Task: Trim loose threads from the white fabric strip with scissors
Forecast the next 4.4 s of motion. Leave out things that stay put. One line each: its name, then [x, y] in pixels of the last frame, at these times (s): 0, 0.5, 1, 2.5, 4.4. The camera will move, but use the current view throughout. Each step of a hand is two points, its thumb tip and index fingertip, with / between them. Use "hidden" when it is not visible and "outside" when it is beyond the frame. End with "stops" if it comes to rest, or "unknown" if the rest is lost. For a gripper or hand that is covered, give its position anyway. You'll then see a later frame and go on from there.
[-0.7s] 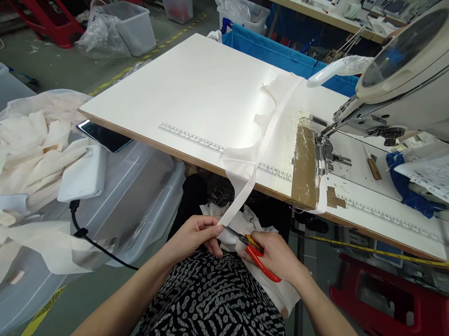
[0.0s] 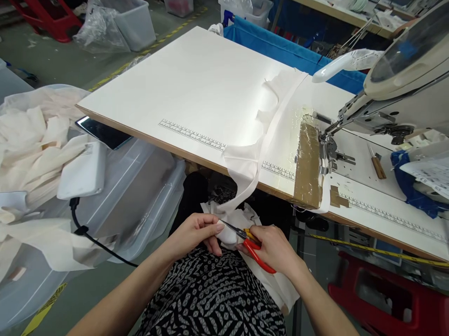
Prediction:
red and yellow handled scissors: [246, 239] [267, 245] [265, 247] [247, 237] [326, 295]
white fabric strip: [258, 151] [262, 152] [206, 154] [205, 153] [258, 277]
left hand: [170, 223]/[165, 236] [179, 192]/[177, 192] [163, 235]/[169, 232] [165, 218]/[165, 232] [168, 217]/[166, 226]
right hand: [179, 245]/[201, 244] [194, 252]/[210, 252] [193, 255]/[209, 256] [177, 252]/[202, 247] [244, 292]/[249, 297]

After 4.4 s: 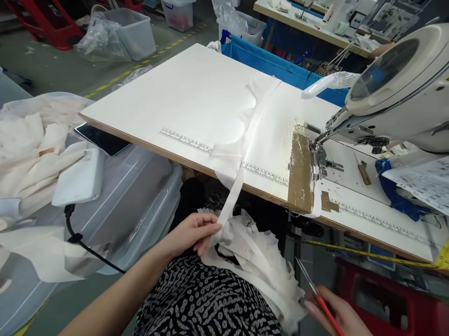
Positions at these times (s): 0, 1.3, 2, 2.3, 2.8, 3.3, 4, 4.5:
red and yellow handled scissors: [318, 297] [241, 239] [237, 237] [250, 239] [269, 250] [258, 249] [245, 243] [244, 243]
white fabric strip: [242, 151] [239, 154] [238, 154] [239, 154] [219, 153] [233, 161] stops
left hand: [165, 222]/[162, 232] [162, 224]/[158, 236] [162, 225]/[158, 238] [152, 211]/[150, 201] [130, 210]/[128, 210] [169, 231]/[163, 241] [168, 222]/[162, 237] [165, 222]/[162, 237]
right hand: [240, 297]/[246, 303] [175, 254]/[197, 247] [172, 245]/[193, 242] [182, 249]/[203, 245] [200, 253]/[211, 258] [188, 259]/[202, 258] [179, 258]/[200, 252] [177, 257]/[201, 253]

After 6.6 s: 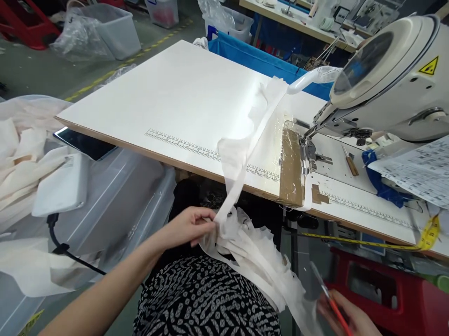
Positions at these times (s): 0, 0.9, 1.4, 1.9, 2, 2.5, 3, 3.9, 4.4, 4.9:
red and yellow handled scissors: [330, 298] [245, 239] [243, 239] [238, 236] [238, 236] [238, 236] [249, 244] [248, 241] [239, 233] [237, 232]
white fabric strip: [246, 149] [244, 152] [244, 152] [243, 152] [243, 152] [241, 152] [243, 152] [152, 149] [158, 148] [158, 148]
left hand: [162, 223]/[160, 227] [165, 221]/[162, 237] [166, 221]/[163, 236] [163, 222]/[160, 235] [163, 223]/[159, 236] [165, 222]/[160, 235] [152, 202]/[153, 189] [165, 227]/[160, 234] [162, 220]/[162, 232] [160, 218]/[159, 231]
right hand: [264, 308]/[264, 304] [178, 254]/[200, 248] [176, 252]/[200, 248] [171, 247]/[194, 244] [172, 248]/[194, 244] [171, 247]/[193, 244] [182, 260]/[202, 256] [181, 258]/[196, 256] [176, 252]/[194, 247] [173, 251]/[195, 245]

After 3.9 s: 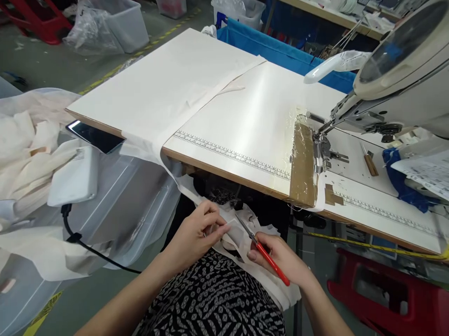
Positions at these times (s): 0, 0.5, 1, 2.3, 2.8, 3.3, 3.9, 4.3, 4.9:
red and yellow handled scissors: [257, 244] [248, 234] [247, 234] [243, 221] [356, 251] [309, 282] [250, 236] [248, 233] [242, 230]
white fabric strip: [160, 145] [165, 143] [166, 144] [166, 146] [191, 158] [258, 267] hidden hidden hidden
left hand: [171, 225]/[166, 231] [169, 218]/[168, 229] [167, 216]/[165, 228] [177, 218]/[179, 223] [132, 111]/[134, 111] [168, 217]/[165, 227] [168, 221]/[168, 232] stops
right hand: [186, 257]/[202, 255] [182, 251]/[200, 246] [179, 249]/[201, 244] [176, 227]/[181, 228] [272, 254]/[269, 260] [240, 290]/[248, 293] [184, 252]/[205, 244] [182, 244]/[204, 240] [177, 240]/[197, 235]

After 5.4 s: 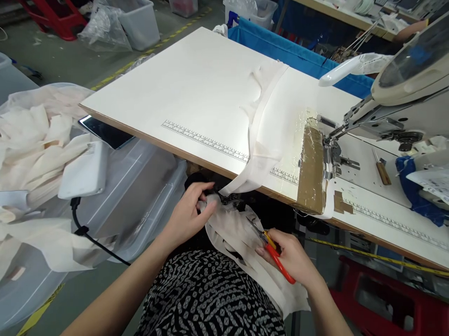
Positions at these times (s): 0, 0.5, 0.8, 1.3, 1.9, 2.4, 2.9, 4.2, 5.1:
red and yellow handled scissors: [267, 244] [279, 253] [271, 251] [258, 247] [256, 246] [254, 245] [262, 248] hidden [257, 243]
white fabric strip: [262, 149] [233, 146] [247, 156] [246, 158] [245, 157] [246, 158] [245, 160] [280, 285] hidden
left hand: [161, 198]/[158, 182] [135, 212]/[134, 209] [178, 237]/[181, 235] [181, 222]/[177, 233] [179, 219]/[172, 231] [178, 223]/[173, 234] [182, 223]/[178, 232] [173, 219]/[169, 224] [174, 222]/[172, 235]
right hand: [197, 248]/[219, 250] [206, 255]/[222, 261] [195, 257]/[209, 258] [190, 256]/[207, 254] [186, 254]/[208, 252] [185, 249]/[205, 247] [186, 247]/[200, 245] unknown

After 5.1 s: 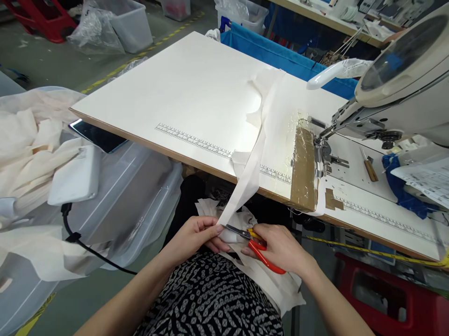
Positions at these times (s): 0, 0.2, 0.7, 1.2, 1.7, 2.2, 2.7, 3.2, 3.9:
red and yellow handled scissors: [251, 239] [251, 239] [246, 237] [257, 240] [274, 251] [261, 250] [250, 241] [247, 241] [247, 242]
white fabric strip: [257, 151] [257, 151] [256, 151] [257, 152] [239, 149] [204, 152] [203, 150] stops
left hand: [170, 222]/[168, 235] [170, 223]/[168, 235] [169, 224]/[166, 236] [164, 217]/[163, 214] [148, 196]/[146, 199] [171, 234]/[168, 239] [172, 222]/[171, 230] [169, 219]/[166, 231] [170, 223]/[167, 235]
right hand: [184, 248]/[206, 243] [183, 246]/[206, 242] [180, 242]/[199, 239] [189, 245]/[209, 245] [200, 252]/[219, 254] [190, 259]/[205, 259] [184, 255]/[200, 252] [181, 255]/[201, 251] [180, 251]/[202, 248]

